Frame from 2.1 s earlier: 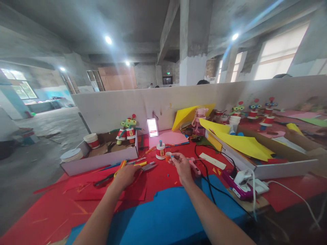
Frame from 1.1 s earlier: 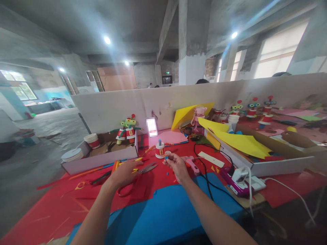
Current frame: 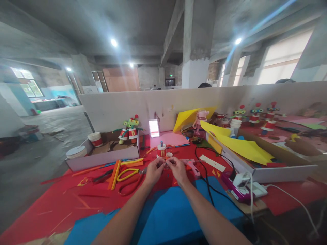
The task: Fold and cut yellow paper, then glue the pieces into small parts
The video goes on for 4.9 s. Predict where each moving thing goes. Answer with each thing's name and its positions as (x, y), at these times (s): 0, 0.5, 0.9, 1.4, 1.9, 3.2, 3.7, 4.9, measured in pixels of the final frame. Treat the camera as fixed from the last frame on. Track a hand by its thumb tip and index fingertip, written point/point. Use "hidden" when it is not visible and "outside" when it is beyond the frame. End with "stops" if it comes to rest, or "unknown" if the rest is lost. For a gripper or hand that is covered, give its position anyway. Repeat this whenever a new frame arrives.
left hand: (167, 164)/(165, 165) (166, 161)/(164, 164) (165, 161)/(164, 165) (167, 162)/(166, 164) (165, 164)/(167, 161) (165, 163)/(165, 159) (161, 162)/(161, 157) (164, 165)/(166, 160)

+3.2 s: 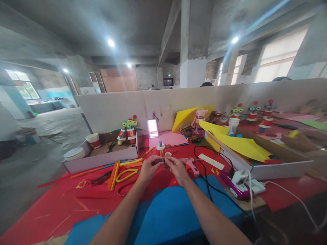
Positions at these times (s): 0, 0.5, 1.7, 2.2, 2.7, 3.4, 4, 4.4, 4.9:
right hand: (166, 159)/(164, 159) (168, 158)/(167, 156) (166, 162)/(165, 163) (176, 156)/(174, 158) (165, 162)/(165, 160) (175, 155)/(174, 158) (165, 161)/(164, 163) stops

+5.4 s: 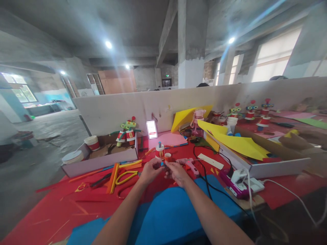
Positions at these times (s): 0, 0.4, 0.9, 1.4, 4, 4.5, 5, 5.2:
large yellow paper sheet: (183, 118) (183, 118) (183, 118) (183, 118) (178, 97) (163, 229) (168, 226) (170, 206)
left hand: (164, 167)/(163, 166) (161, 167)/(161, 168) (164, 170)/(166, 168) (149, 148)/(151, 148) (161, 162)/(167, 158) unknown
right hand: (165, 161)/(165, 167) (168, 159)/(168, 166) (163, 165)/(164, 167) (161, 162)/(160, 160) (194, 94)/(190, 90) outside unknown

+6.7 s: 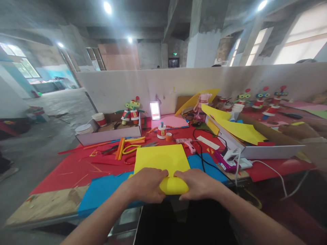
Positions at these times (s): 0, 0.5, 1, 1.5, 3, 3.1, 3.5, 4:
large yellow paper sheet: (162, 167) (158, 165) (157, 164) (158, 164) (154, 132) (153, 131) (156, 133) (157, 133)
left hand: (163, 198)/(166, 184) (158, 198)/(165, 175) (153, 188)/(163, 173) (148, 185)/(157, 172) (137, 147)/(137, 147) (137, 146)/(137, 143) (137, 150)/(139, 145) (134, 151)/(143, 139)
right hand: (182, 202)/(175, 181) (171, 194)/(167, 173) (171, 191)/(168, 175) (189, 158)/(190, 163) unknown

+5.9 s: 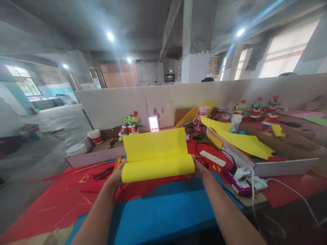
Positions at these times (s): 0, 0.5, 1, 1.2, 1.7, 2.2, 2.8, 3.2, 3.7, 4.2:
large yellow paper sheet: hidden (149, 146) (155, 153) (156, 153) (156, 153) (148, 152) (143, 185) (142, 194) (133, 197) (136, 205)

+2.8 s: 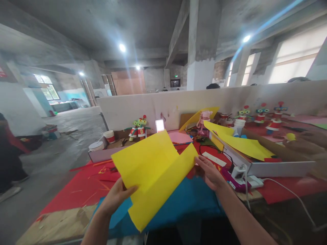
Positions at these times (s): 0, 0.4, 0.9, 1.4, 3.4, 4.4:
large yellow paper sheet: (153, 172) (152, 178) (145, 182) (147, 189) (139, 190) (150, 197)
left hand: (138, 187)/(139, 174) (119, 178)/(116, 170) (121, 197)/(118, 187) (98, 201)/(70, 189) unknown
right hand: (195, 157)/(191, 161) (207, 151)/(193, 153) (167, 241)/(162, 201) (186, 201)/(176, 199) (193, 182)/(190, 185) (202, 206)/(189, 201)

